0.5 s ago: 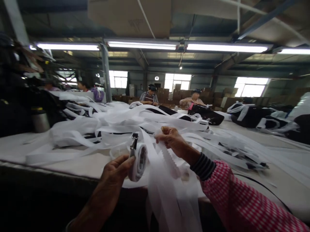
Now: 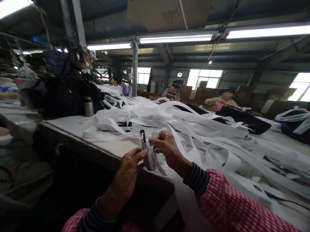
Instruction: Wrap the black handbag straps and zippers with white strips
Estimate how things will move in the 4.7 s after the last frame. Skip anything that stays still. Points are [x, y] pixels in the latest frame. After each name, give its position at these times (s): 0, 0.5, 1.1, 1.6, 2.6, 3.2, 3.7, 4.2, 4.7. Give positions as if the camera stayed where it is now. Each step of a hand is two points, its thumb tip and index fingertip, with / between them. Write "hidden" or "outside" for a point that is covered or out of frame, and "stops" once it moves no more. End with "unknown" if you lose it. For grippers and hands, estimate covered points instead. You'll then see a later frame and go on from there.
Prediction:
coiled white-wrapped strap with metal clasp: [149, 155] [141, 157] [142, 158] [140, 156] [134, 140] [136, 150] [135, 149] [135, 150] [133, 154]
long white wrapping strip: [159, 158] [148, 158] [151, 159] [157, 151] [153, 151] [147, 149] [148, 150] [145, 154] [145, 157]
left hand: [151, 149]/[152, 150] [142, 153]/[142, 153] [144, 152]/[145, 152] [136, 151]/[140, 148] [137, 147]/[132, 149] [136, 156]/[137, 156] [136, 157]/[138, 154] [137, 158]/[138, 153] [135, 149]/[133, 152]
right hand: [150, 139]/[158, 140] [143, 148]/[150, 153] [147, 150]/[147, 150] [150, 157]/[150, 161] [145, 159]/[140, 159] [141, 155]/[138, 158] [142, 157]/[135, 154] [135, 149]/[139, 153] [136, 147]/[140, 149]

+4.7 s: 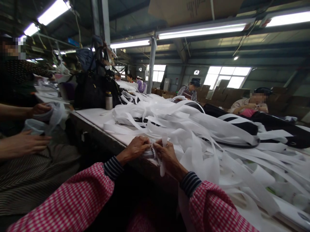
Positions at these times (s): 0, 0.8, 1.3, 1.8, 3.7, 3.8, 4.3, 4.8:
coiled white-wrapped strap with metal clasp: [150, 150] [149, 150] [148, 149] [149, 151] [149, 148] [150, 147] [151, 150] [161, 170]
long white wrapping strip: [161, 155] [161, 153] [161, 151] [161, 152] [155, 151] [157, 146] [156, 140] [174, 135]
left hand: [151, 146]/[149, 148] [153, 141]/[149, 144] [153, 143]/[150, 145] [152, 143]/[148, 146] [149, 138]/[148, 142] [152, 138]/[150, 142] [150, 152]/[151, 146] [166, 149]/[163, 148]
right hand: [153, 144]/[157, 147] [152, 145]/[155, 149] [152, 147]/[153, 148] [152, 146]/[153, 145] [153, 152]/[154, 158] [154, 146]/[156, 151] [152, 142]/[155, 149] [165, 141]/[174, 150]

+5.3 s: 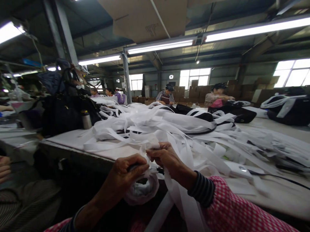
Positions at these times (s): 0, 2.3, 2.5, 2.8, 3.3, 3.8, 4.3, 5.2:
coiled white-wrapped strap with metal clasp: [142, 186] hidden hidden hidden [139, 153] [134, 154] [131, 156] [134, 155]
short white tying strip: hidden [255, 186] [260, 187] outside [182, 137] [145, 141] [134, 148] [134, 147]
right hand: [145, 151]/[151, 157] [263, 191]/[254, 178] [274, 191]/[266, 188] outside [183, 136]/[182, 133] [138, 127]/[141, 129] [136, 147]/[137, 146] [138, 149]/[138, 149]

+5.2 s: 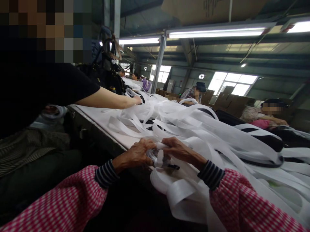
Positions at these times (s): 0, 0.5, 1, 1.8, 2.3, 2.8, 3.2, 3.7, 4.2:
short white tying strip: [159, 148] [159, 150] [156, 146] [159, 146] [161, 149] [161, 150] [162, 149] [164, 155] [165, 154]
left hand: [153, 163]/[160, 152] [152, 159]/[158, 158] [154, 152]/[154, 156] [158, 149]/[158, 147] [160, 151]/[161, 153] [159, 150]/[160, 153] [158, 150]/[158, 150] [159, 149]/[157, 148] [162, 155]/[163, 150]
right hand: [165, 153]/[166, 153] [160, 150]/[157, 149] [162, 149]/[157, 152] [165, 150]/[165, 149] [164, 152]/[167, 152] [167, 152]/[166, 152] [168, 149]/[166, 152] [169, 152]/[161, 155] [169, 152]/[161, 153]

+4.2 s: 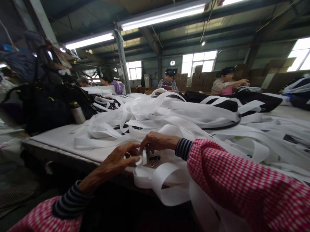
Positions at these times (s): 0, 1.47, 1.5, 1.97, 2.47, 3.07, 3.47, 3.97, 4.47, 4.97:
coiled white-wrapped strap with metal clasp: [143, 157] [140, 154] stops
short white tying strip: [144, 153] [137, 150] [137, 150] [137, 150] [141, 149] stops
left hand: [138, 157]/[141, 150] [133, 150]/[136, 151] [133, 150]/[136, 151] [134, 155]/[140, 153] unknown
right hand: [148, 149]/[141, 153] [148, 151]/[139, 152] [148, 151]/[139, 152] [148, 153]/[140, 150] [144, 153]/[143, 150] [144, 151]/[143, 149] [145, 150]/[147, 150] [144, 149]/[148, 149] [143, 149]/[143, 148] [143, 150]/[142, 150]

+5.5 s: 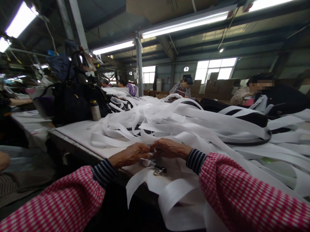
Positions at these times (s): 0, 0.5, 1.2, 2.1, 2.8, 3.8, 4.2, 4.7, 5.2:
left hand: [153, 156]/[144, 159] [153, 157]/[152, 158] [150, 153]/[146, 158] [151, 148]/[151, 141] [148, 152]/[152, 152] [150, 152]/[148, 154] [148, 151]/[148, 153] [151, 151]/[147, 155] [148, 152]/[145, 142]
right hand: [155, 156]/[152, 155] [161, 155]/[156, 151] [153, 157]/[151, 153] stops

